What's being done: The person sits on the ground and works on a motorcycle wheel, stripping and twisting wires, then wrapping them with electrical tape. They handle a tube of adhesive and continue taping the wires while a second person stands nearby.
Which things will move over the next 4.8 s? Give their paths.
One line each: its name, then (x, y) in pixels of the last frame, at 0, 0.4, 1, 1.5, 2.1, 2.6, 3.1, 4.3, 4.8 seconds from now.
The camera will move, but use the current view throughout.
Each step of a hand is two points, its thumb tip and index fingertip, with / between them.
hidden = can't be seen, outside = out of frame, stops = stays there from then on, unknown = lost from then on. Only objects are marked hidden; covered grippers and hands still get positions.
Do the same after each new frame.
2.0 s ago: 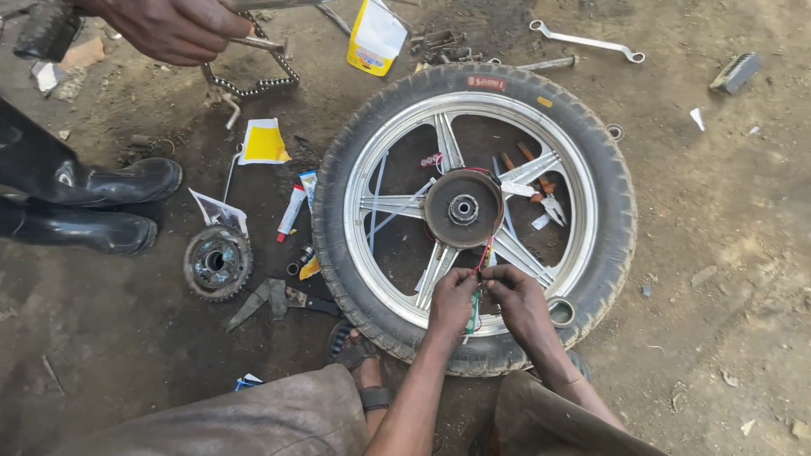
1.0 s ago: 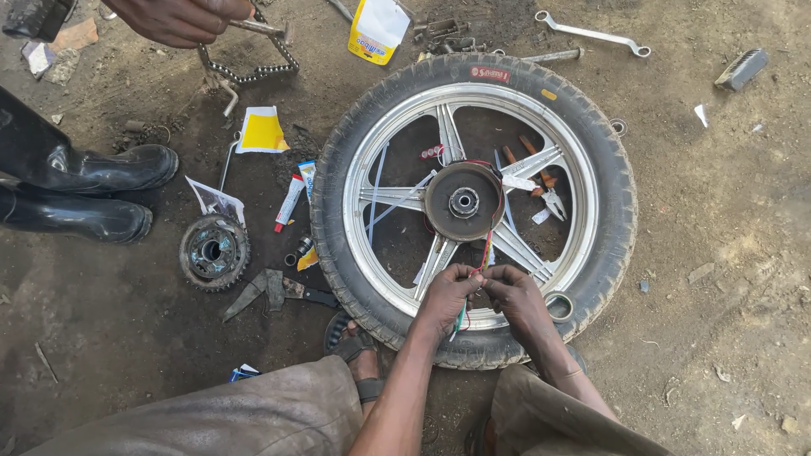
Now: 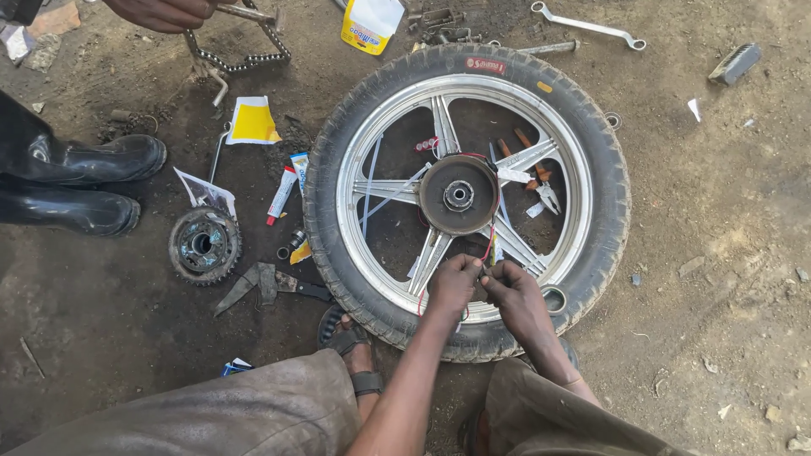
left hand: (477, 263)/(483, 269) (472, 275)/(474, 264) (474, 280)/(471, 270) (488, 286)/(484, 275) (478, 272)/(476, 271) (473, 273)/(471, 276) stops
right hand: (484, 278)/(481, 281) (477, 278)/(479, 279) (477, 272)/(479, 274) (473, 270)/(477, 277) (462, 293)/(474, 282) (478, 283)/(475, 283) (476, 279)/(476, 285) (488, 274)/(482, 268) (473, 276)/(472, 279)

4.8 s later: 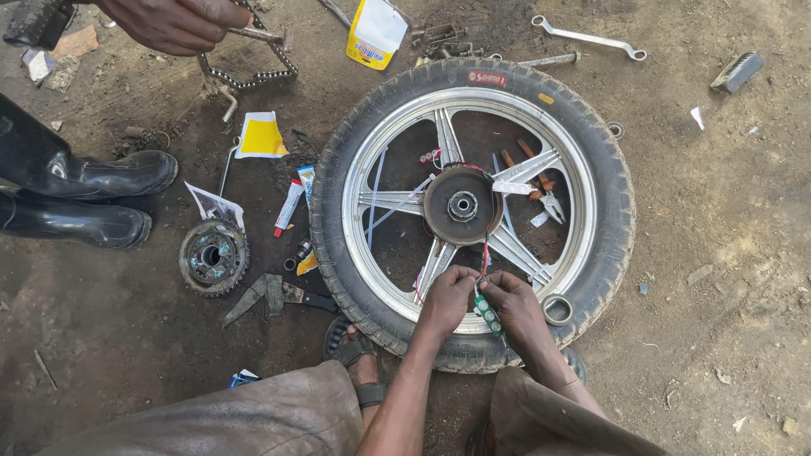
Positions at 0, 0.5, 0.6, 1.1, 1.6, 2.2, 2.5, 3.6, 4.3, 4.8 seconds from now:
left hand: (474, 282)/(480, 279) (475, 280)/(482, 289) (475, 279)/(482, 287) (476, 278)/(476, 283) (482, 280)/(487, 282) (481, 296)/(486, 281) (482, 290)/(479, 282) (477, 279)/(476, 284) (470, 278)/(476, 278) (472, 278)/(465, 272)
right hand: (478, 284)/(477, 287) (481, 292)/(481, 302) (481, 295)/(481, 305) (479, 290)/(479, 300) (481, 283)/(484, 297) (483, 283)/(482, 289) (498, 269)/(488, 283) (472, 290)/(481, 280) (479, 283)/(479, 281) (481, 281)/(480, 279)

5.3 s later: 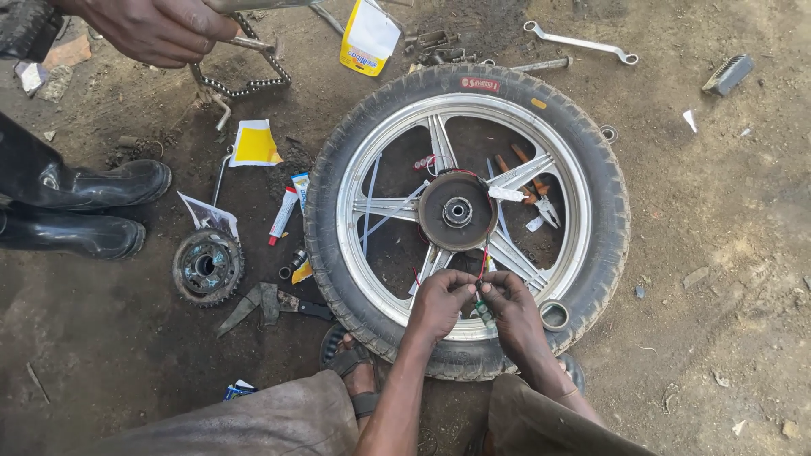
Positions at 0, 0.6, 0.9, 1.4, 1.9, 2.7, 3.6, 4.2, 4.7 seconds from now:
right hand: (484, 286)/(482, 279) (473, 296)/(481, 311) (472, 298)/(478, 310) (483, 291)/(483, 301) (474, 285)/(479, 302) (474, 286)/(480, 293) (475, 286)/(473, 289) (471, 285)/(474, 291) (477, 284)/(480, 290)

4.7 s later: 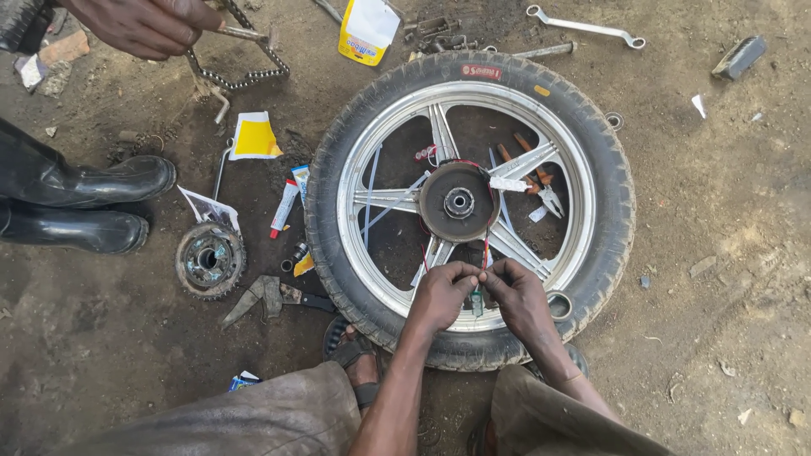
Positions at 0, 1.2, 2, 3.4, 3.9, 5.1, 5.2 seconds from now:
red and black wires with small LED modules: (482, 276) (476, 283) (479, 276) (464, 271) (465, 267) (461, 279) (461, 276)
left hand: (474, 279)/(482, 275) (484, 280)/(477, 283) (486, 265)/(488, 286) (405, 290)/(414, 293) (416, 274)/(423, 275) (422, 279)/(433, 290) (420, 278)/(425, 289)
right hand: (479, 274)/(481, 280) (484, 292)/(486, 293) (475, 292)/(480, 296) (455, 294)/(458, 289) (447, 298)/(449, 290) (462, 291)/(468, 276) (463, 289)/(474, 269)

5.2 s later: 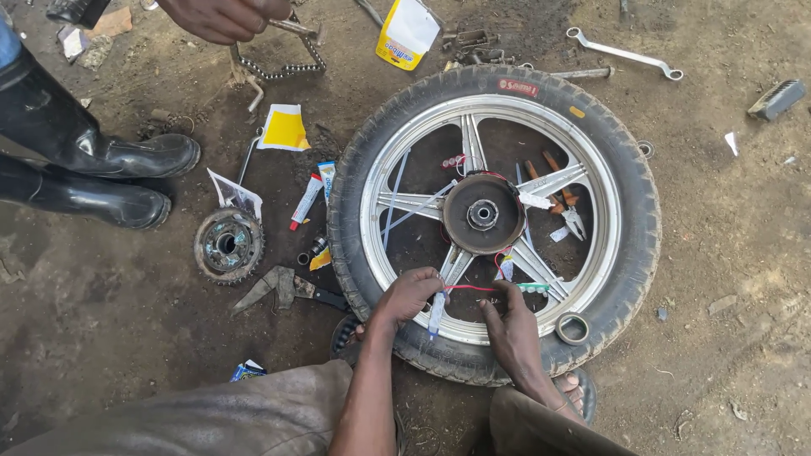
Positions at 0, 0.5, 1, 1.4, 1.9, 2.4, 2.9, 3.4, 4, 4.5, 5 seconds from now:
red and black wires with small LED modules: (482, 289) (462, 265) (456, 253) (458, 255) (464, 260) (481, 264) (488, 269) (500, 268) (506, 269) (513, 267) (513, 272)
left hand: (441, 286)/(445, 297) (408, 236)/(414, 242) (422, 214)/(423, 218) (439, 231)/(433, 233) (454, 264)/(450, 268) (435, 221)/(459, 239) (488, 258)/(487, 255) (499, 272)/(497, 269) (505, 276)/(502, 270) (506, 272)/(509, 270) (509, 278)/(513, 275)
right hand: (483, 302)/(495, 282) (467, 288)/(482, 272) (443, 279)/(444, 283) (465, 274)/(465, 276) (477, 282)/(477, 270) (486, 270)/(484, 269) (489, 284)/(490, 283) (502, 282)/(498, 280) (505, 280)/(510, 285) (510, 283)/(515, 291) (513, 286)/(515, 294)

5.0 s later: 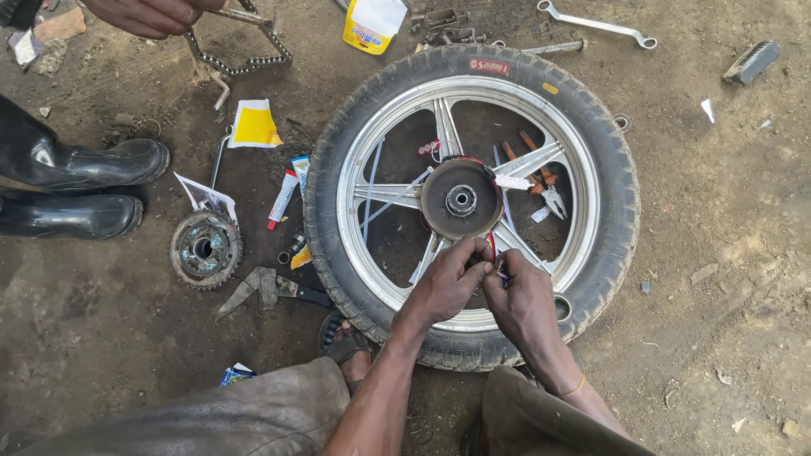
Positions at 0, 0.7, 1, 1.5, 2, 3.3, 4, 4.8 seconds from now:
red and black wires with small LED modules: (492, 257) (494, 259) (491, 256) (488, 256) (485, 258) (480, 269) (491, 266) (483, 268)
left hand: (488, 263)/(491, 261) (489, 260)/(491, 263) (486, 261)/(488, 272) (492, 262)/(496, 275) (489, 256)/(492, 268) (481, 264)/(484, 274) (493, 268)/(497, 278) (480, 269)/(486, 270)

